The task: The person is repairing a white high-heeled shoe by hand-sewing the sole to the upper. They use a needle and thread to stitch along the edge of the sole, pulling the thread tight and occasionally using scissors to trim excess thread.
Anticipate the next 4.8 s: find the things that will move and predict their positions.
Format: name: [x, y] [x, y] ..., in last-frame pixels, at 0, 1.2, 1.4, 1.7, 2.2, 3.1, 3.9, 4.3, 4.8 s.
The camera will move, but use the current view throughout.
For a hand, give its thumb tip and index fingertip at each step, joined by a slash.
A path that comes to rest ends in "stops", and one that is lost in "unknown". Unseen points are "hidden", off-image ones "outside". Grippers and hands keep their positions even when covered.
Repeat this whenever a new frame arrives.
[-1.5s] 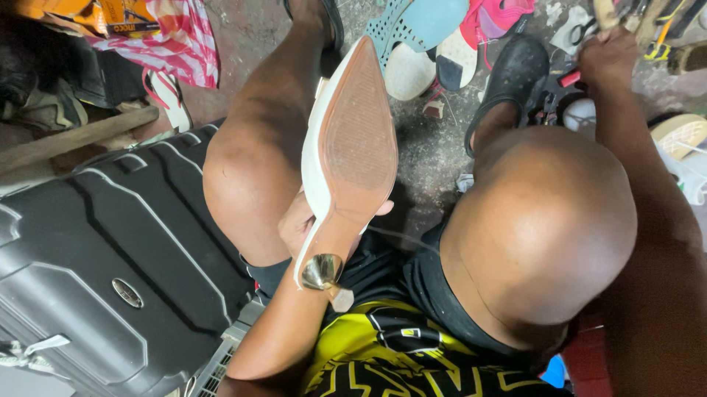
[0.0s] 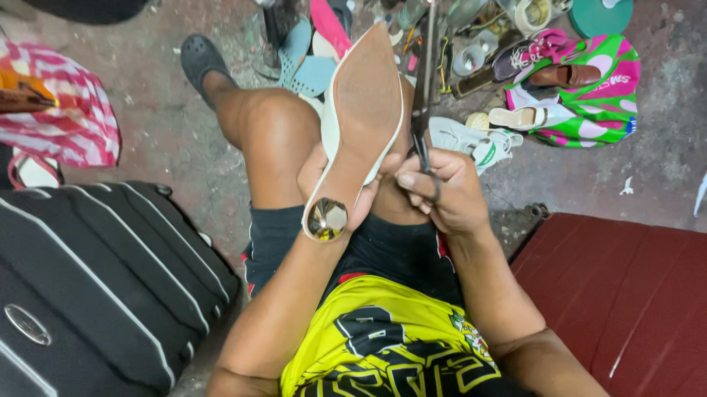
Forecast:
white high-heeled shoe: [358, 132] [325, 147] [325, 147] [325, 147] [325, 147] [325, 147] [325, 147] [325, 147] [345, 152]
large metal scissors: [422, 105] [349, 111] [331, 104] [409, 138] [382, 239] [364, 219] [358, 217] [482, 158] [466, 155]
left hand: [336, 138]/[361, 115] [335, 191]/[305, 159] [325, 170]/[318, 164] [297, 167]/[295, 174] [278, 179]/[276, 186] [290, 190]/[287, 192] [295, 195]/[292, 197] [300, 205]/[284, 191] [364, 218]/[336, 188]
right hand: [407, 175]/[401, 173] [354, 170]/[363, 169] [342, 163]/[353, 161] [421, 201]/[426, 196] [433, 272]/[432, 279] [407, 248]/[419, 257] [393, 254]/[408, 258] [507, 214]/[455, 213] [458, 212]/[424, 188]

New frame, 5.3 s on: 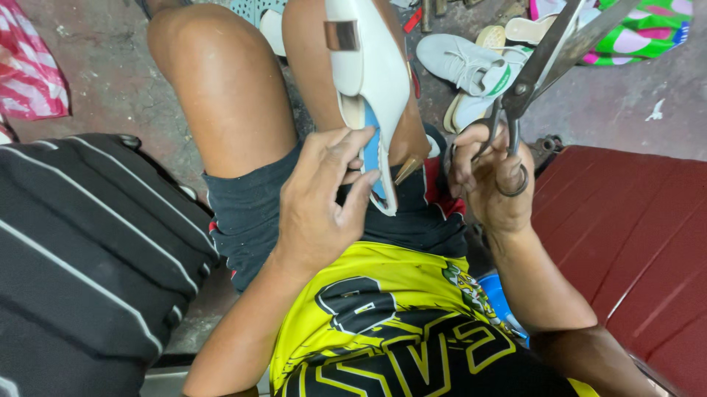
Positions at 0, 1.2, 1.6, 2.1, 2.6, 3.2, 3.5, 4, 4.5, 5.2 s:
white high-heeled shoe: [369, 83] [382, 79] [382, 79] [372, 89] [311, 108] [240, 68] [191, 59] [189, 66] [179, 82] [190, 50]
large metal scissors: [521, 90] [426, 225] [408, 209] [384, 225] [487, 119] hidden hidden hidden hidden hidden
left hand: [376, 179]/[365, 131] [371, 139]/[363, 142] [376, 139]/[366, 140] [364, 143]/[359, 140] [342, 172]/[321, 116] [230, 132]/[243, 99] [175, 131]/[197, 105] [167, 145]/[186, 120] [188, 142]/[204, 120] [199, 127]/[214, 102]
right hand: [521, 164]/[458, 140] [476, 290]/[445, 296] [451, 268]/[418, 283] [411, 298]/[410, 294] [482, 160]/[469, 175] [408, 76]/[416, 87] [398, 36]/[419, 54] [396, 32]/[399, 25] [401, 133]/[412, 140] [409, 42]/[412, 30]

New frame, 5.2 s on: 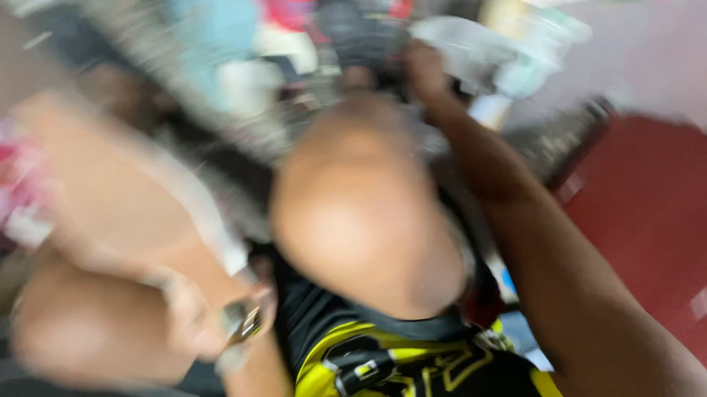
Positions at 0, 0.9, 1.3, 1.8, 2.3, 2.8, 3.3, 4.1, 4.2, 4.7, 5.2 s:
white high-heeled shoe: [144, 221] [255, 239] [262, 290] [263, 307] [304, 303] [288, 301] [288, 299] [274, 295] [272, 298] [288, 298] [414, 273]
wooden-handled sewing awl: hidden hidden [285, 350] [297, 347] [344, 332] [329, 323] [333, 311] [350, 319] [352, 320] hidden hidden
left hand: [181, 286]/[191, 235] [238, 296]/[258, 255] [254, 343]/[264, 292] [270, 349]/[277, 310] [330, 341]/[319, 325] [330, 339]/[308, 325] [328, 338]/[302, 330] [313, 341]/[289, 335] [312, 342]/[287, 337] [304, 381]/[274, 354] [144, 232]/[145, 232]
right hand: [399, 42]/[401, 24] [431, 227]/[405, 213] [331, 347]/[275, 361] [344, 350]/[295, 351] [376, 342]/[347, 327] [363, 331]/[327, 319] [362, 319]/[331, 309] [338, 319]/[333, 313] [331, 321]/[329, 318] [360, 307]/[353, 302] [424, 290]/[427, 269]

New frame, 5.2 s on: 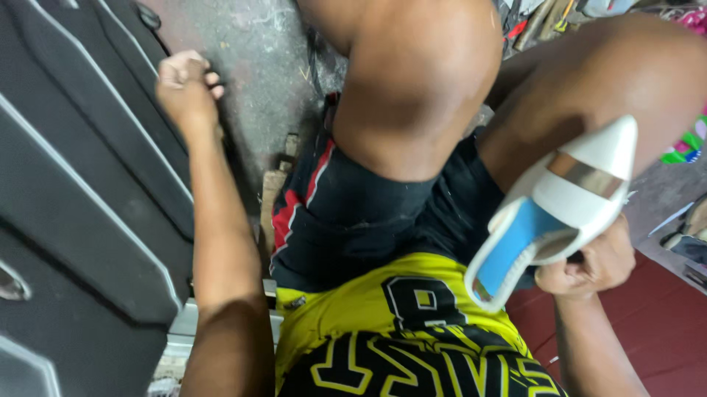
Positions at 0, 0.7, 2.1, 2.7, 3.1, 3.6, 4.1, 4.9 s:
white high-heeled shoe: [558, 210] [593, 243] [476, 172] [476, 172] [476, 172] [476, 172] [476, 172] [453, 175]
wooden-handled sewing awl: hidden hidden hidden [528, 199] [528, 199] [528, 199] [528, 199] [472, 209]
thin sewing thread: hidden hidden hidden [500, 191] [682, 95] [557, 135] [497, 155] hidden
left hand: [191, 45]/[191, 46] [185, 33]/[188, 41] [389, 265]/[354, 261] [383, 236]/[290, 266] unknown
right hand: [549, 228]/[561, 212] [559, 248]/[574, 214] [470, 238]/[473, 234] [534, 205]/[541, 198] outside outside [567, 141]/[577, 142] [487, 221]/[497, 208]

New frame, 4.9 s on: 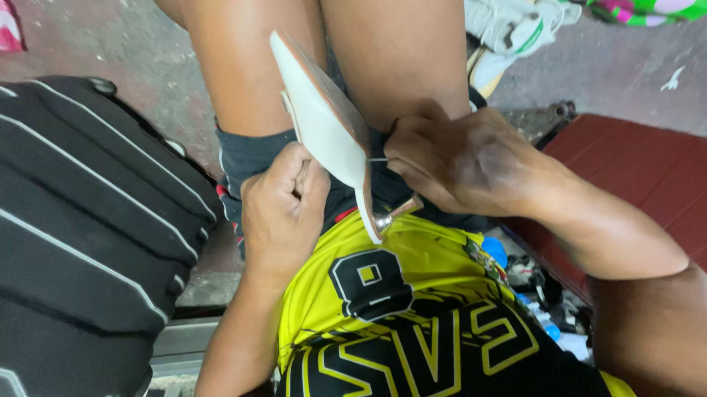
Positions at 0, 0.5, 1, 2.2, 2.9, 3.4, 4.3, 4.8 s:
white high-heeled shoe: [329, 135] [326, 138] [335, 139] [341, 128] [339, 127] [339, 131] [177, 96] [181, 126]
thin sewing thread: hidden hidden hidden [454, 125] [436, 131] [391, 148] [335, 26] [265, 84]
left hand: [322, 161]/[323, 151] [336, 178]/[331, 170] [340, 179]/[336, 172] [375, 193]/[332, 159] [373, 190]/[337, 175] [373, 188]/[341, 164] [193, 136]/[186, 119] [180, 174]/[186, 158]
right hand: [399, 167]/[402, 151] [394, 170]/[397, 162] [390, 174]/[404, 170] [543, 96]/[607, 91] [654, 42]/[656, 46] [566, 72]/[562, 62] outside outside

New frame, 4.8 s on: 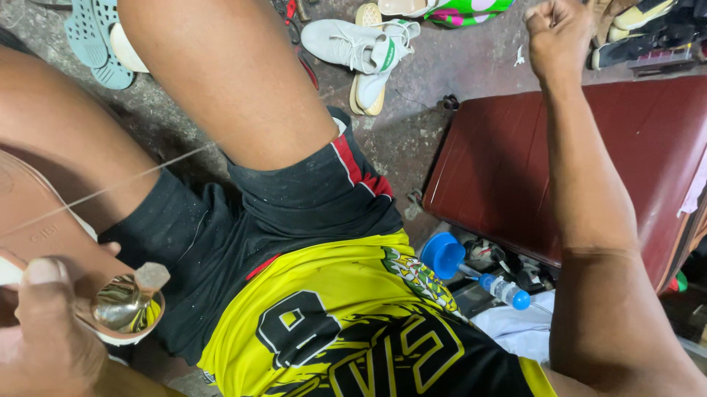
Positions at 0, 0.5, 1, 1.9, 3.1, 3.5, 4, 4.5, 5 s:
white high-heeled shoe: [39, 237] [35, 225] [155, 208] [196, 227] [211, 208] [217, 210] [212, 211] [214, 205] [231, 196]
wooden-handled sewing awl: hidden hidden hidden [228, 234] [310, 189] [305, 194] [287, 195] [282, 189] [300, 180]
thin sewing thread: [155, 169] [221, 225] hidden hidden hidden hidden hidden hidden hidden
left hand: [57, 287]/[67, 268] [102, 298]/[70, 257] [170, 266]/[147, 201] [223, 268]/[196, 226] [260, 281]/[220, 220] [260, 283]/[224, 218] [251, 285]/[218, 216] [250, 283]/[216, 230] [208, 258]/[169, 236]
right hand: [527, 4]/[530, 16] [471, 46]/[476, 46] [275, 188]/[226, 182] [280, 228]/[220, 222] [291, 207]/[261, 205] [288, 212]/[263, 213] [268, 215]/[259, 213] [263, 213]/[260, 206] [285, 195]/[270, 197]

